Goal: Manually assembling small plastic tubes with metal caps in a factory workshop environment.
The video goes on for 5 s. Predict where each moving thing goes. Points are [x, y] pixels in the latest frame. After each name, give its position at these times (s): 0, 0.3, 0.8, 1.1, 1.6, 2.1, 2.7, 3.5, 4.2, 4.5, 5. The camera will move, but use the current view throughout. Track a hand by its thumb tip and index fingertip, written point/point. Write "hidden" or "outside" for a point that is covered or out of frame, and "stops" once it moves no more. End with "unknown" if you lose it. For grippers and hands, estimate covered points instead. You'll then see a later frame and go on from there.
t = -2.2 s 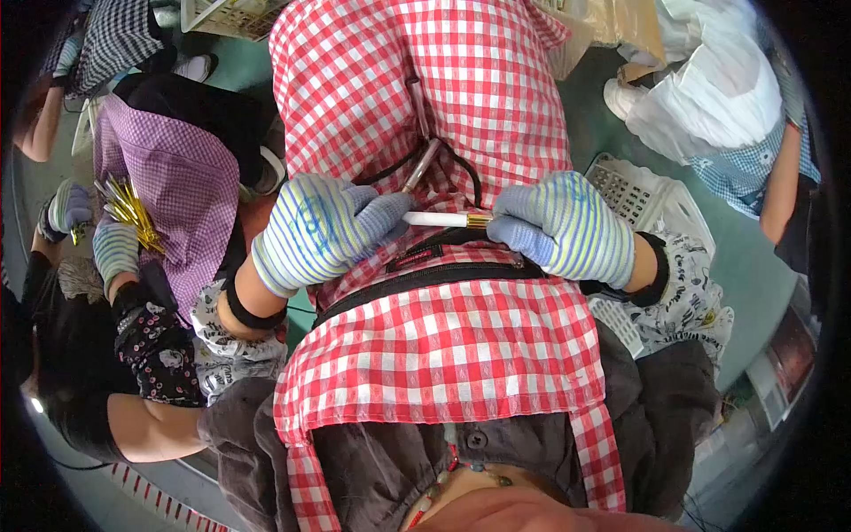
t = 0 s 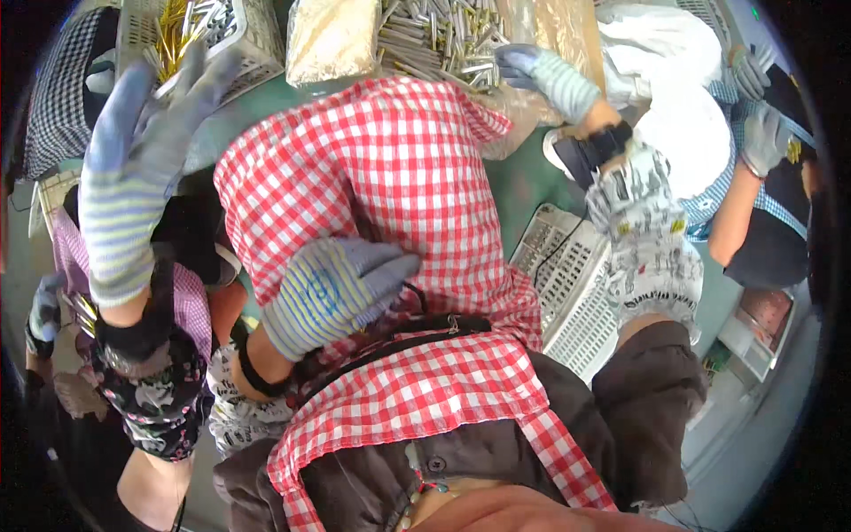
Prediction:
bundle of white plastic tubes: hidden hidden hidden hidden hidden [424, 72] [435, 35] [420, 198] [398, 311] [396, 301] hidden
left hand: [388, 287]/[412, 253] [396, 244]/[427, 210] [400, 201]/[437, 175] [397, 198]/[435, 169] [402, 200]/[439, 170] [396, 202]/[436, 172] [397, 207]/[433, 174] [249, 286]/[254, 229] [358, 304]/[369, 266] [352, 236]/[374, 194] [375, 186]/[375, 152]
right hand: [506, 60]/[495, 52] [435, 49]/[428, 43] [410, 40]/[417, 12] [401, 31]/[413, 13] [398, 57]/[405, 44] [426, 43]/[424, 60] [435, 15]/[419, 24] [427, 315]/[397, 249] [445, 174]/[422, 139] [454, 10]/outside outside

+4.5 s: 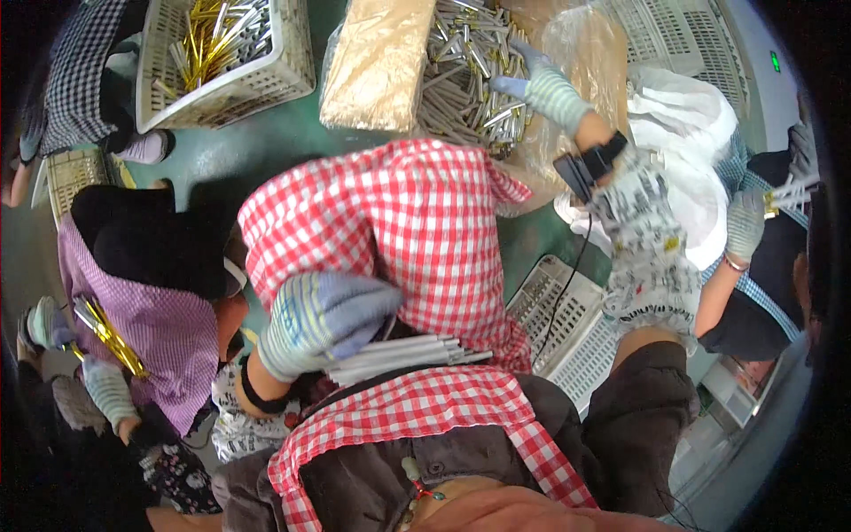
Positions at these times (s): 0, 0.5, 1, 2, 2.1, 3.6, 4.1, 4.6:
handful of silver and gold caps: hidden hidden [483, 31] [426, 84] [456, 107] [384, 273] [371, 301] [367, 361]
handful of silver and gold caps: hidden hidden hidden hidden hidden hidden [471, 93] [444, 189]
left hand: [373, 328]/[397, 298] [397, 285]/[401, 255] [418, 265]/[411, 237] [337, 308]/[346, 287] [322, 306]/[329, 282] [346, 304]/[364, 273] [334, 316]/[351, 286] [335, 361]/[344, 339]
right hand: [492, 83]/[511, 42] [470, 20]/outside [479, 29]/[477, 12] [437, 128]/[444, 119] [430, 166]/[441, 152] [461, 94]/[463, 66] [484, 112]/[470, 84] [456, 223]/[404, 151]

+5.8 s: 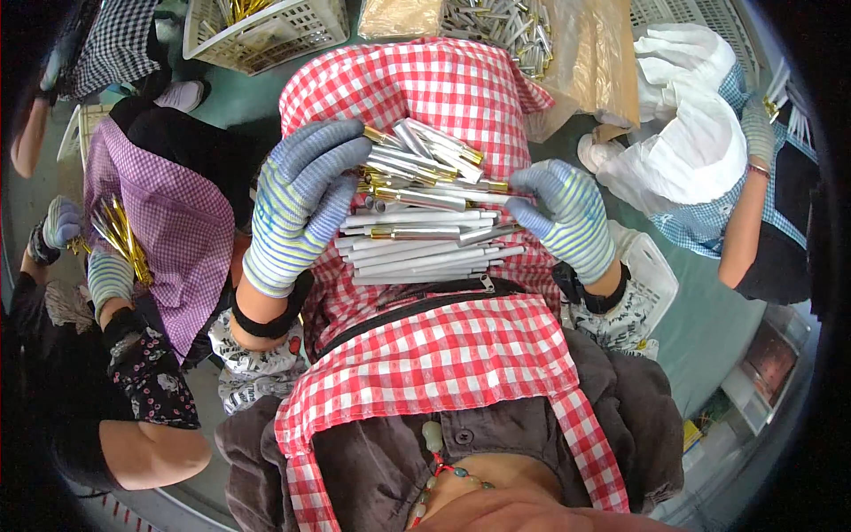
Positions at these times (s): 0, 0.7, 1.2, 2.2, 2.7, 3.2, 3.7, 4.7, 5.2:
white plastic tube: hidden [525, 206] [517, 193] [482, 254] [462, 259] [497, 254] [613, 276] hidden hidden
silver cap with gold band: hidden hidden hidden [417, 251] [408, 256] [467, 249] hidden hidden hidden
left hand: [354, 186]/[367, 147] [401, 193]/[425, 164] [384, 199]/[397, 170] [389, 261]/[403, 219] [385, 264]/[400, 229] [436, 245]/[467, 220] [457, 228]/[501, 212] [449, 231]/[479, 210] [422, 212]/[446, 189]
right hand: [513, 200]/[518, 184] [584, 218]/[580, 209] [576, 205]/[567, 202] [521, 263]/[527, 238] [493, 271]/[502, 258] [525, 265]/[520, 262] [616, 268]/[615, 260] [561, 302]/[566, 296] [552, 313]/[555, 305]

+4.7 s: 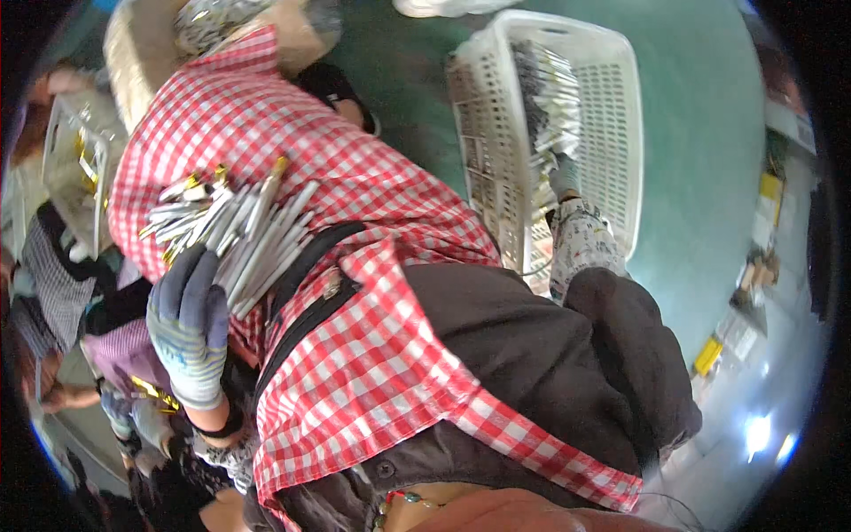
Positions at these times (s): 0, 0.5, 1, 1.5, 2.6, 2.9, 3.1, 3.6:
white plastic tube: hidden hidden hidden [332, 248] [309, 281] [306, 316] [287, 329] [275, 328]
silver cap with gold band: [267, 197] [267, 197] [267, 197] [304, 215] [255, 324] [280, 334] [268, 344] [272, 331]
left hand: [212, 323]/[202, 294] [185, 331]/[169, 311] [227, 322]/[212, 295] [266, 277]/[251, 244] [232, 371]/[205, 346] [255, 371]/[228, 350] [250, 377]/[219, 356] [251, 368]/[222, 345]
right hand: [561, 154]/[562, 142] [557, 174]/[555, 162] [330, 237]/[299, 234] [365, 221]/[337, 214] [353, 273]/[311, 252] [341, 299]/[297, 296] [310, 325]/[295, 305] [280, 330]/[309, 314]

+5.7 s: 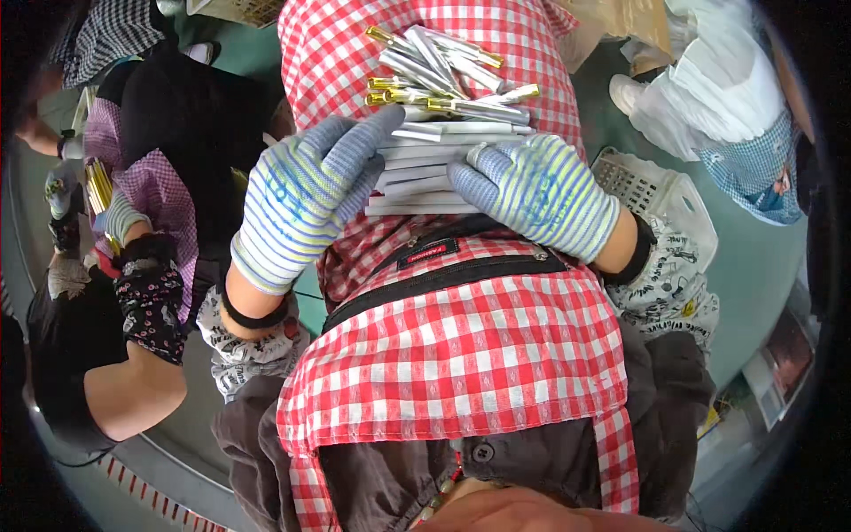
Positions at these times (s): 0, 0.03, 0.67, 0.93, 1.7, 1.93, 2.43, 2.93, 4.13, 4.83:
white plastic tube: hidden hidden [617, 228] [592, 203] [600, 190] [585, 214] [541, 236] [514, 228] hidden hidden
silver cap with gold band: hidden hidden hidden hidden [433, 149] [441, 202] [449, 225] [452, 222] hidden hidden
left hand: [374, 168]/[391, 119] [380, 173]/[399, 126] [414, 141]/[453, 108] [397, 143]/[414, 97] [369, 156]/[378, 120] [416, 221]/[433, 176] [424, 253]/[441, 195] [417, 245]/[439, 194] [460, 141]/[493, 109] [451, 152]/[486, 122]
right hand: [474, 193]/[460, 169] [472, 194]/[459, 170] [588, 237]/[580, 212] [623, 244]/[612, 220] [659, 234]/[634, 210] [660, 241]/[620, 210] [579, 255]/[572, 218] [551, 234]/[546, 226] [650, 238]/[647, 229] [553, 195]/[555, 193]

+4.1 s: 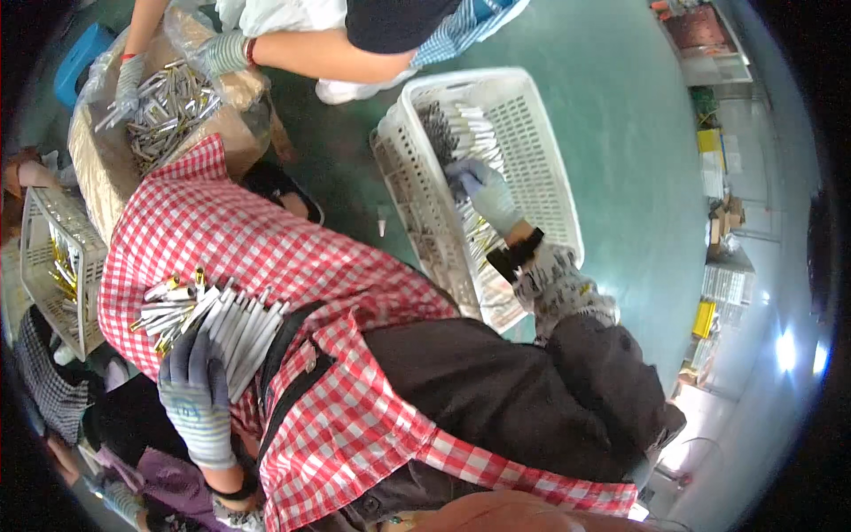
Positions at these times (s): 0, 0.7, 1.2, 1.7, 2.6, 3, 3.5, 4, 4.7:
white tube with silver cap: [382, 222] hidden hidden hidden hidden [411, 217] [371, 217] hidden hidden
left hand: [211, 360]/[199, 330] [214, 369]/[204, 341] [207, 362]/[195, 334] [213, 371]/[202, 350] [224, 413]/[203, 394] [200, 379]/[187, 364] [207, 371]/[195, 351] [207, 378]/[192, 352] [201, 412]/[181, 394]
right hand: [468, 173]/[458, 169] [377, 223]/[381, 216] [405, 202]/[405, 194] [426, 205]/[427, 197] [480, 215]/[486, 204] [439, 225]/[450, 212] [396, 223]/[415, 211] [463, 235]/[458, 241] [272, 323]/[249, 321]

